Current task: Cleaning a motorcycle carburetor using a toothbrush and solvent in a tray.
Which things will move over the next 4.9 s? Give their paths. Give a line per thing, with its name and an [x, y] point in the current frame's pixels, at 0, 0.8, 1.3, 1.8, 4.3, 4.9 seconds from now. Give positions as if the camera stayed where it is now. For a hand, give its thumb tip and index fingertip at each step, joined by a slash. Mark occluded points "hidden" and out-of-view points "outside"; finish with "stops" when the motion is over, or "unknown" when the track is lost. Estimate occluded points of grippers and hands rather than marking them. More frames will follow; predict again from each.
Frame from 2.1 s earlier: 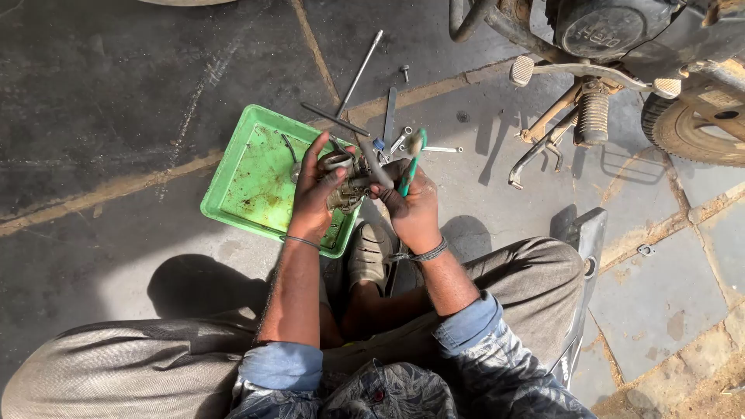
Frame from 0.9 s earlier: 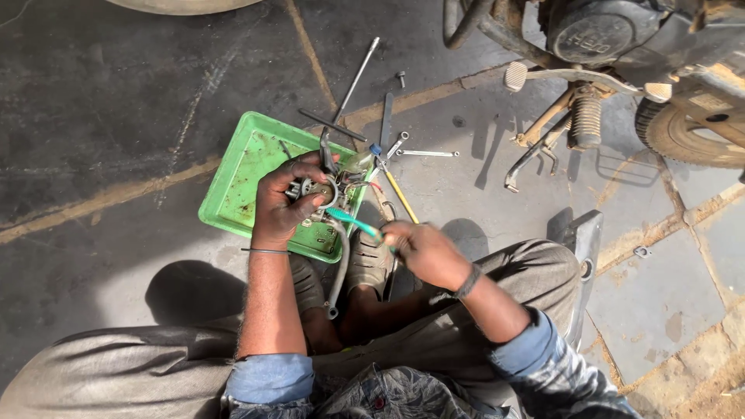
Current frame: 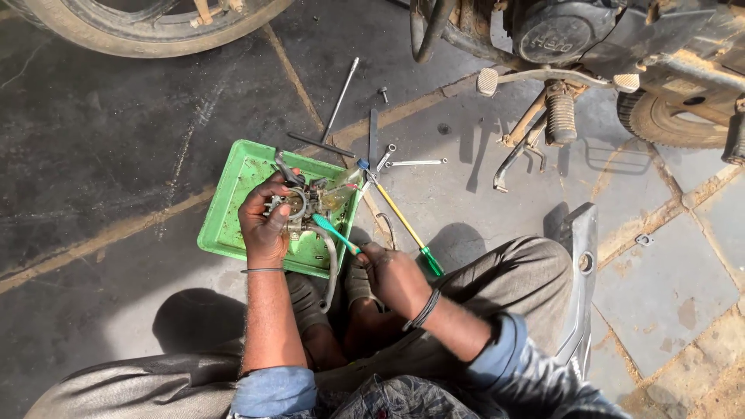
metal carburetor with hose: [298, 206] [316, 220] [289, 204] [228, 183] hidden hidden
green toothbrush: [340, 236] [346, 232] [325, 227] [276, 171] hidden hidden
left hand: [288, 207]/[284, 191] [301, 214]/[308, 200] [281, 199]/[281, 189] [233, 162]/[231, 151] unknown
right hand: [361, 258]/[362, 257] [389, 233]/[377, 240] [356, 235]/[355, 243] [300, 153]/[300, 155] [670, 326]/[674, 325] [538, 294]/[542, 294]

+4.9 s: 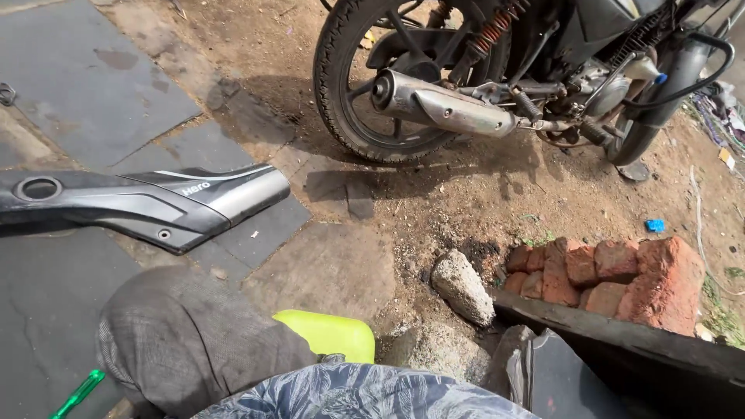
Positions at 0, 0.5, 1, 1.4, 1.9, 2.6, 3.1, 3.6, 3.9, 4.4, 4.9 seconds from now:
right hand: [148, 285]/[148, 274] outside outside outside outside outside outside outside outside outside outside

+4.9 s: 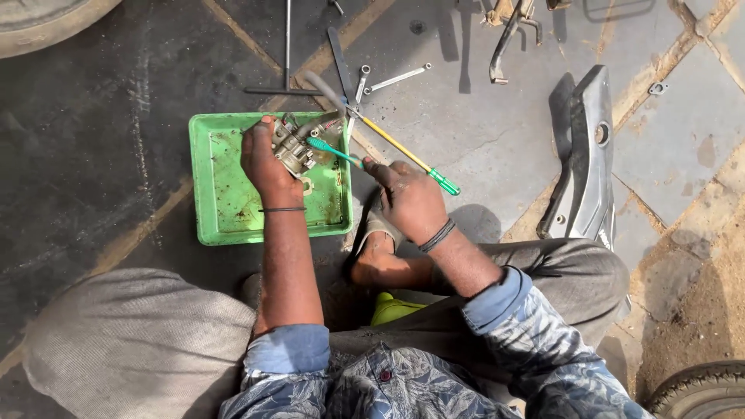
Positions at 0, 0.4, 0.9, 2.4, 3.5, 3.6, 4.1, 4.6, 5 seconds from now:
metal carburetor with hose: [292, 145] [305, 142] [299, 147] [291, 143] [302, 152] [306, 151] [309, 150] [327, 149] [290, 129]
green toothbrush: [340, 154] [335, 163] [334, 169] [330, 173] [363, 153] [356, 158] [364, 161] [361, 175] [399, 125]
left hand: [268, 123]/[273, 124] [276, 122]/[275, 118] [274, 125]/[276, 122] [259, 130]/[270, 119] [273, 125]/[295, 120] [274, 123]/[299, 118] [275, 118]/[293, 114] [302, 130]/[314, 120] [259, 120]/[222, 83]
right hand: [381, 190]/[366, 164] [354, 200]/[346, 180] [361, 197]/[351, 179] [378, 199]/[356, 173] [406, 166]/[396, 153] [404, 169]/[394, 157] [398, 169]/[402, 165] [397, 176]/[390, 168] [414, 152]/[409, 139]

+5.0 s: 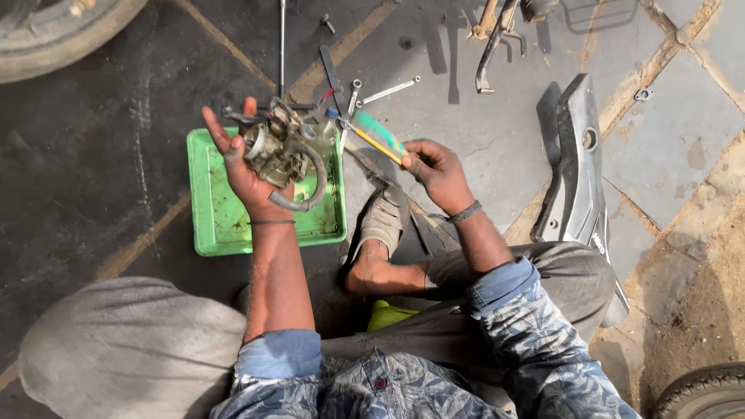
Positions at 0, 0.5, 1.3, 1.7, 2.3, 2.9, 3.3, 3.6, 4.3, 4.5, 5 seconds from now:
metal carburetor with hose: [277, 145] [330, 161] [316, 163] [321, 164] [310, 161] [315, 165] [310, 168] [309, 168] [299, 160] [309, 164] [304, 164]
green toothbrush: [384, 137] [370, 128] [346, 161] [346, 179] [334, 169] [327, 154] [330, 157] [328, 159] [326, 172] [350, 170] [323, 183]
left hand: [245, 137]/[212, 105] [265, 141]/[312, 108] [290, 142]/[318, 140] [296, 145]/[317, 143] [285, 145]/[306, 141] [287, 159]/[309, 142] [282, 166]/[297, 148] [286, 167]/[293, 148] [264, 154]/[289, 136] [274, 155]/[303, 136] [269, 160]/[302, 140]
right hand: [399, 162]/[395, 150] [352, 184]/[354, 144] [382, 164]/[380, 156] [370, 197]/[371, 204] [352, 193]/[359, 196] [339, 192]/[341, 200] [343, 200]/[352, 201] [341, 205]/[349, 204] [355, 199]/[366, 198] [379, 186]/[388, 184] [342, 217]/[349, 219]

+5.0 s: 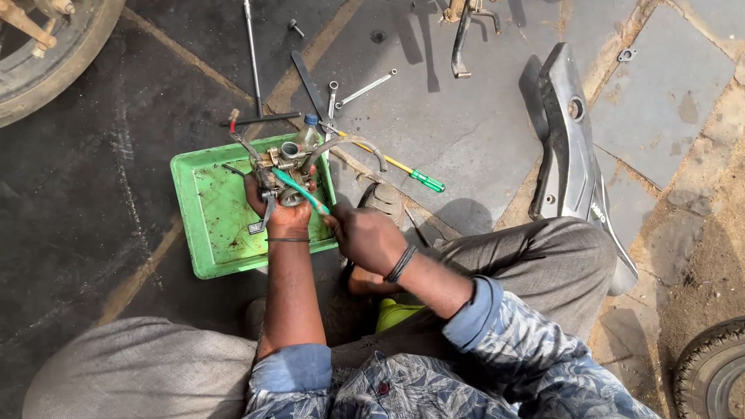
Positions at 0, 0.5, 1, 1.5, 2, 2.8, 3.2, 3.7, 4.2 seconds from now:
metal carburetor with hose: [284, 173] [263, 173] [214, 179] [198, 188] [143, 197] [187, 172] [243, 169] [239, 177] [263, 177]
green toothbrush: [303, 192] [302, 199] [336, 225] [331, 240] [334, 228] [308, 219] [277, 158] [255, 202] [277, 201]
left hand: [247, 174]/[279, 149] [231, 175]/[253, 154] [168, 188]/[208, 165] [155, 200]/[188, 175] [93, 217]/[126, 182] [138, 180]/[167, 148] [196, 158]/[225, 140] [195, 169]/[220, 143] [219, 162]/[235, 146]
right hand: [325, 224]/[333, 225] [331, 218]/[333, 218] [354, 227]/[359, 228] [346, 254]/[350, 245] [343, 221]/[345, 217] [347, 209]/[330, 207] [344, 211]/[316, 184] [311, 246]/[287, 217] [325, 250]/[305, 222]

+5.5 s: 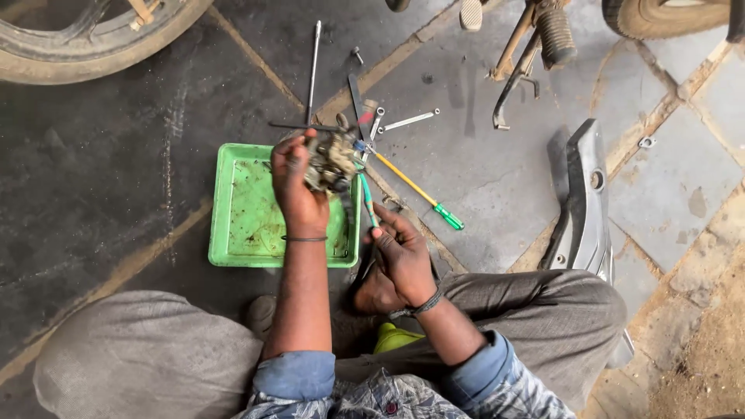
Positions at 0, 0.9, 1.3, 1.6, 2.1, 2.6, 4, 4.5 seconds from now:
metal carburetor with hose: [329, 161] [326, 166] [329, 166] [333, 170] [326, 168] [327, 164] [335, 171] [255, 177]
green toothbrush: [368, 200] [407, 167] [357, 194] [353, 195] [344, 196] [347, 204] [337, 174] [354, 249]
left hand: [294, 151]/[296, 140] [301, 154]/[311, 147] [309, 161]/[312, 154] [301, 162]/[305, 158] [284, 161]/[297, 163] [280, 161]/[297, 160] [304, 160]/[304, 158] [206, 179]/[225, 167]
right hand: [377, 233]/[376, 207] [428, 218]/[427, 193] [395, 239]/[383, 212] [391, 234]/[378, 215] [371, 255]/[362, 219] [368, 256]/[362, 220] [373, 235]/[361, 205] [374, 267]/[372, 261]

